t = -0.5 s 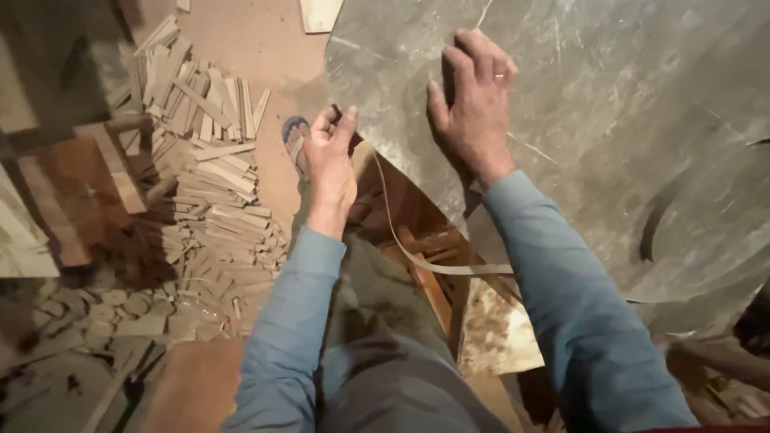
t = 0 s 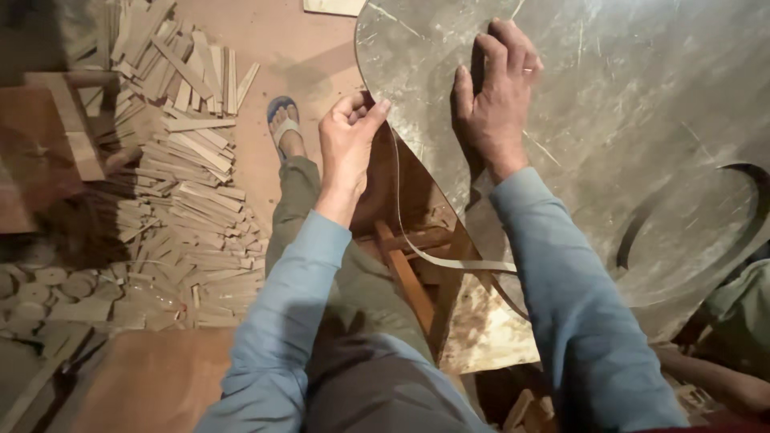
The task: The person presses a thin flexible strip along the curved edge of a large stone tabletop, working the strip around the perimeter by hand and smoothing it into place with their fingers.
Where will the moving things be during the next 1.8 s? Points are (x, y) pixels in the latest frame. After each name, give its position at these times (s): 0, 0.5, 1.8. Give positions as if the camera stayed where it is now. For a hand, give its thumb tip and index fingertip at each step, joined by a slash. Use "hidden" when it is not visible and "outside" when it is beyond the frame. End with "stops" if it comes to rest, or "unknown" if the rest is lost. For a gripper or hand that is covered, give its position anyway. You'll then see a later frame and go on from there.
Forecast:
left hand: (384, 104)/(378, 96) (385, 105)/(381, 98) outside
right hand: (462, 73)/(481, 36) (462, 73)/(482, 37) (448, 81)/(470, 45)

